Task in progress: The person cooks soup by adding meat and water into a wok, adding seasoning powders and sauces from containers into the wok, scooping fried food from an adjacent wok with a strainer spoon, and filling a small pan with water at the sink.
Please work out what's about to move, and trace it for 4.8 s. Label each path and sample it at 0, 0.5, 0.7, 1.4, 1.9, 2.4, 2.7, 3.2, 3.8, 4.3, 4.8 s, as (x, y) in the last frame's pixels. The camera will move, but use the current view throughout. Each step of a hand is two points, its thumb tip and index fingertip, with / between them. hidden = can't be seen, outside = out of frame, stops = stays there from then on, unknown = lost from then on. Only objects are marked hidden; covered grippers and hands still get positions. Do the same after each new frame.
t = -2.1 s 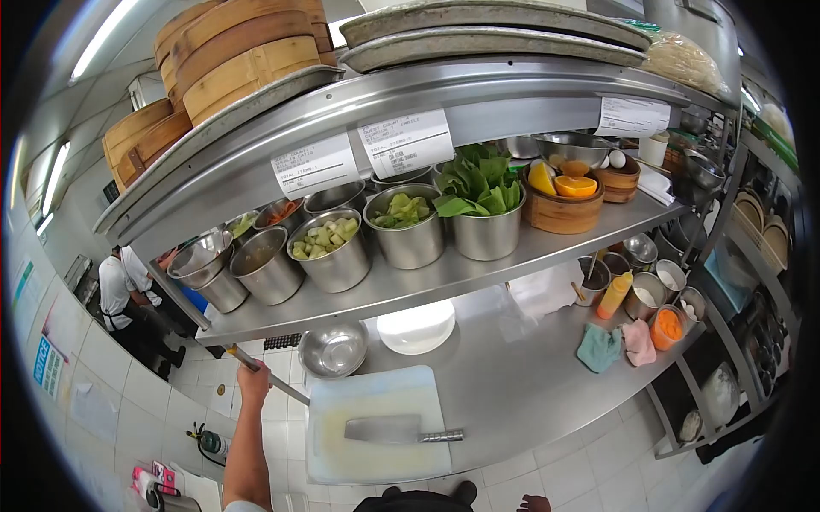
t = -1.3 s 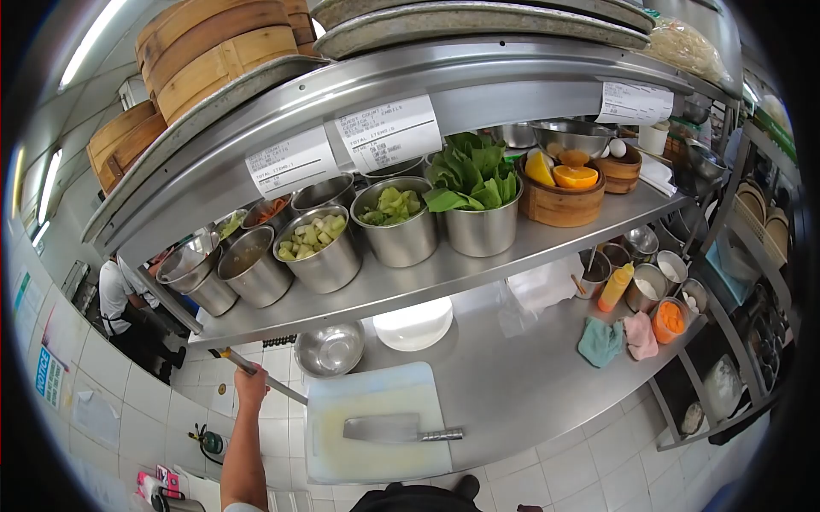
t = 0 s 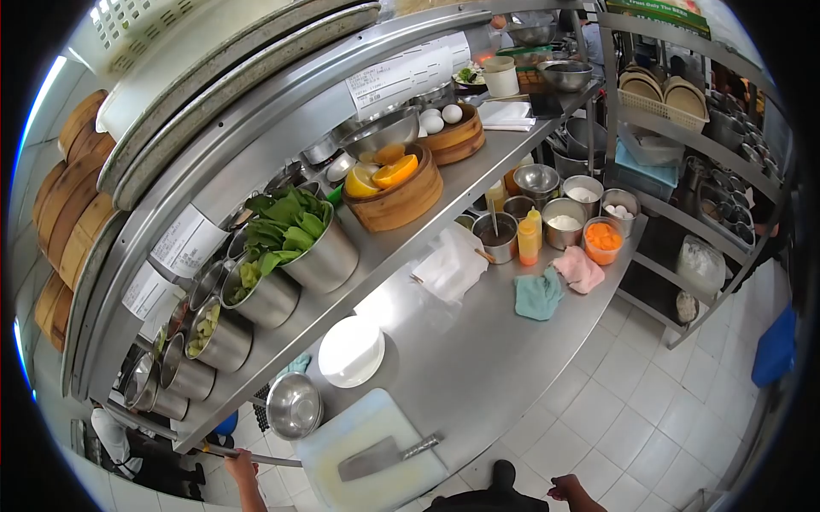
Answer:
left hand: (246, 453)/(239, 451) (246, 453)/(239, 450) (246, 453)/(239, 450) (246, 452)/(238, 450) (246, 452)/(239, 449) (247, 452)/(243, 451) (276, 502)/(272, 498) outside (235, 495)/(238, 495) (227, 483)/(228, 484) (200, 396)/(203, 396)
right hand: (551, 481)/(552, 484) (548, 481)/(548, 485) (551, 482)/(550, 486) (547, 488)/(549, 485) (553, 481)/(551, 486) (534, 490)/(533, 495) outside outside (262, 464)/(270, 468) (230, 417)/(237, 418) (269, 338)/(277, 342)

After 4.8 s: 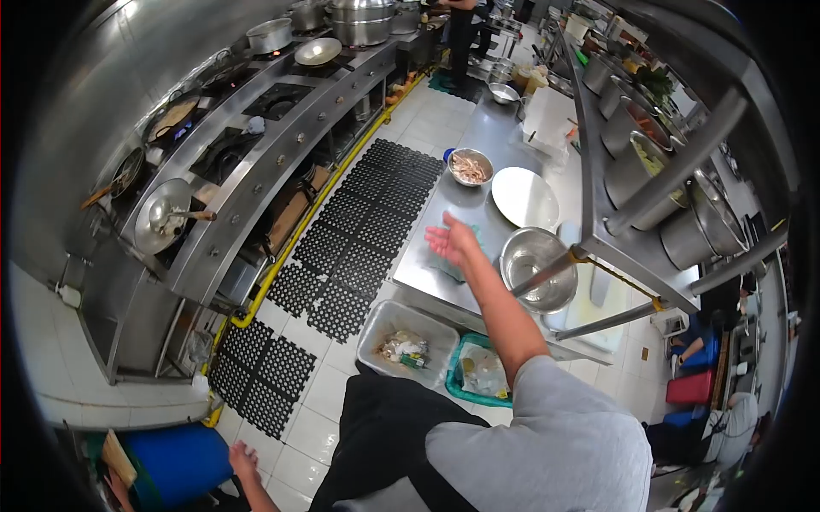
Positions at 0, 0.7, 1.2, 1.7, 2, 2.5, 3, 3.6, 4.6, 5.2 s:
small steel bowl: (469, 168) (453, 172) (196, 208) (133, 280) (131, 281) (146, 262) (142, 264) (137, 268) (142, 200) (111, 215)
long steel ladle with wooden grip: (183, 214) (183, 214) (183, 214) (183, 214) (183, 214) (183, 214) (180, 195) (181, 204) (203, 196) (190, 198)
sliced meat pieces: (469, 169) (449, 170) (194, 206) (133, 281) (132, 281) (148, 263) (144, 265) (140, 269) (156, 209) (153, 205)
left hand: (239, 443)/(238, 441) (237, 283)/(242, 286) (176, 220)/(185, 221) (122, 291)/(132, 288) (121, 292)/(131, 290) (136, 271)/(146, 270) (133, 274)/(142, 271) (130, 278)/(138, 275) (139, 211)/(136, 198) (111, 225)/(105, 233)
right hand: (446, 211)/(437, 221) (459, 184)/(457, 188) (210, 196)/(212, 202) (190, 202)/(200, 211) (155, 184)/(155, 200) (229, 141)/(216, 148) (190, 148)/(184, 171) (192, 191)/(186, 185) (211, 182)/(204, 172) (195, 193)/(194, 182)

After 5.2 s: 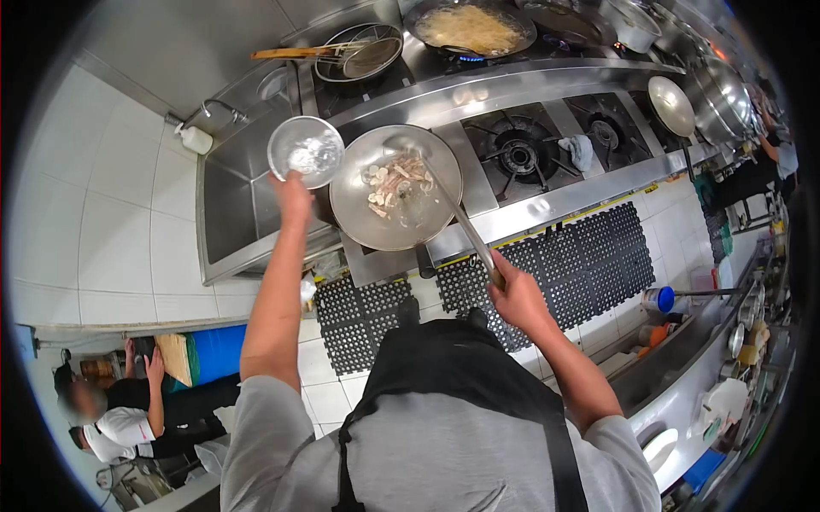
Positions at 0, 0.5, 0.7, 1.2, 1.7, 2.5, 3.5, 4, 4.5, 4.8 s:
small steel bowl: (305, 151) (272, 196) (281, 205) (276, 222) (276, 222) hidden hidden hidden hidden hidden
silver wok with black handle: (395, 187) (395, 187) (395, 187) (395, 187) (395, 187) (401, 195) (229, 215) (226, 217) (226, 211) (229, 207)
long steel ladle with wooden grip: (459, 215) (420, 256) (414, 247) (422, 242) (465, 244) (469, 273) (250, 175) (232, 152) (226, 150) (223, 148)
sliced meat pieces: (395, 183) (353, 175) (345, 173) (330, 170) (388, 177) (404, 193) (220, 211) (214, 214) (215, 208) (217, 204)
left hand: (300, 174)/(281, 168) (263, 209)/(261, 203) (272, 211)/(270, 205) (262, 207)/(267, 203) (413, 246)/(428, 258) (412, 275)/(406, 278) (219, 274)/(216, 279) (215, 269)/(212, 275) (213, 263)/(209, 268) (216, 257)/(213, 262)
right hand: (492, 287)/(496, 253) (449, 352)/(449, 306) (413, 336)/(423, 296) (414, 339)/(427, 295) (453, 319)/(471, 290) (540, 353)/(530, 317) (226, 212)/(233, 209) (208, 173)/(213, 173) (207, 167)/(209, 168) (199, 172)/(204, 171)

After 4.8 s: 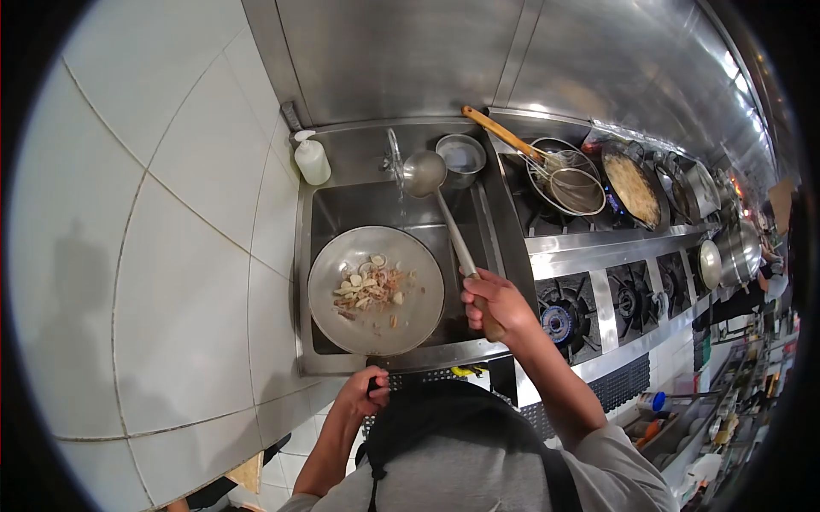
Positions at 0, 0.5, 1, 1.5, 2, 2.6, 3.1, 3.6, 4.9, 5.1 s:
silver wok with black handle: (375, 291) (388, 271) (381, 274) (378, 278) (376, 286) (373, 305) stops
long steel ladle with wooden grip: (455, 237) (453, 256) (449, 268) (444, 276) (420, 289) (453, 246) (450, 256) (448, 263) (444, 270) (445, 255)
sliced meat pieces: (369, 287) (384, 268) (376, 275) (369, 287) (374, 282) (373, 300) (372, 302) (374, 294) (366, 299) (367, 304)
left hand: (383, 372)/(378, 377) (395, 346)/(387, 353) (389, 350)/(383, 355) (386, 354)/(380, 358) (385, 362)/(376, 368) (377, 388)/(370, 395) (374, 393)/(368, 397) (375, 382)/(368, 389) stops
right hand: (468, 281)/(463, 277) (479, 276)/(463, 277) (471, 287)/(450, 288) (470, 305)/(456, 306) (457, 353)/(451, 330) (495, 273)/(470, 272) (480, 275)/(464, 278) (478, 286)/(457, 286) (481, 302)/(457, 298) (488, 286)/(462, 284)

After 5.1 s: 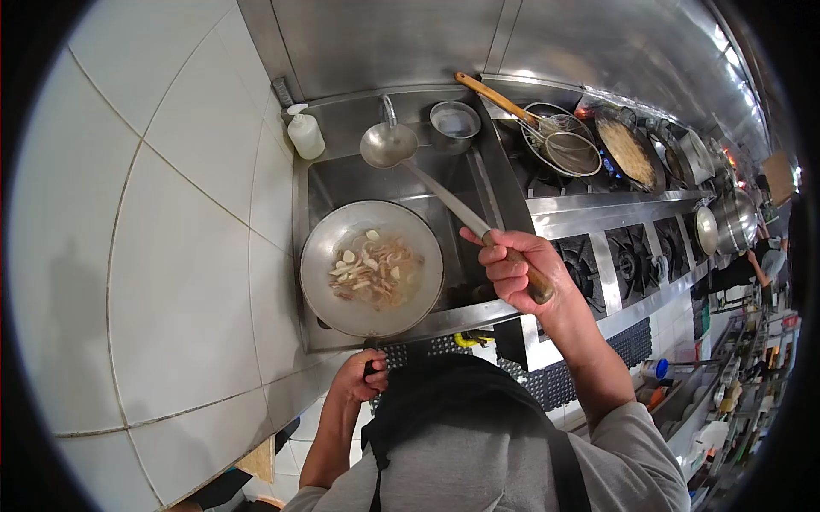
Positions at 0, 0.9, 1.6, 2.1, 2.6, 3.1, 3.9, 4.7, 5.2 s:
long steel ladle with wooden grip: (454, 205) (463, 218) (466, 239) (445, 250) (448, 206) (455, 204) (455, 216) (453, 236) (434, 233)
left hand: (381, 354)/(374, 360) (384, 352)/(377, 359) (388, 340)/(383, 344) (384, 340)/(380, 344) (380, 350)/(375, 354) (377, 353)/(370, 359) (379, 349)/(373, 354) (380, 341)/(375, 344) (375, 342)/(371, 346)
right hand: (500, 233)/(473, 234) (500, 239)/(479, 243) (507, 283)/(486, 273) (490, 322)/(479, 293) (506, 238)/(473, 239) (509, 229)/(473, 234) (498, 237)/(472, 241) (502, 285)/(480, 277) (487, 298)/(469, 280)

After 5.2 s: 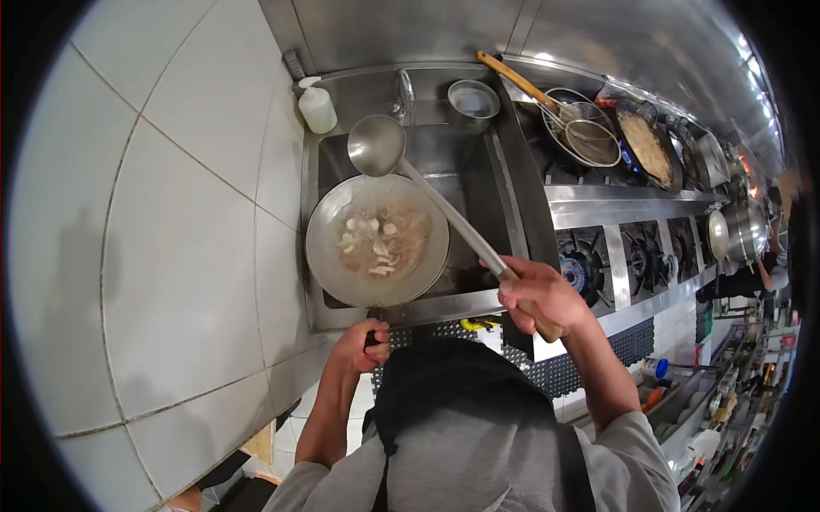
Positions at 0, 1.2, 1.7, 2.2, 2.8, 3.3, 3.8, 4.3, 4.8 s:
silver wok with black handle: (377, 241) (374, 252) (380, 245) (384, 241) (374, 239) (371, 248) (404, 255) (621, 314) (659, 332)
long steel ladle with wooden grip: (452, 216) (478, 197) (477, 204) (480, 209) (437, 238) (441, 181) (505, 320) (559, 449) (550, 485)
sliced meat pieces: (379, 239) (375, 250) (380, 243) (383, 240) (373, 240) (372, 245) (405, 254) (618, 319) (655, 338)
left hand: (383, 326)/(379, 330) (381, 337)/(374, 343) (384, 330)/(379, 333) (386, 325)/(382, 329) (378, 327)/(377, 329) (372, 342)/(372, 343) (379, 355)/(375, 360) (542, 392)/(549, 396) (613, 372)/(610, 374)
right hand: (505, 289)/(486, 269) (518, 219)/(494, 222) (516, 228)/(494, 230) (518, 240)/(496, 240) (492, 311)/(477, 277) (458, 215)/(451, 216) (529, 384)/(532, 357) (561, 503)/(562, 479) outside/(532, 510)

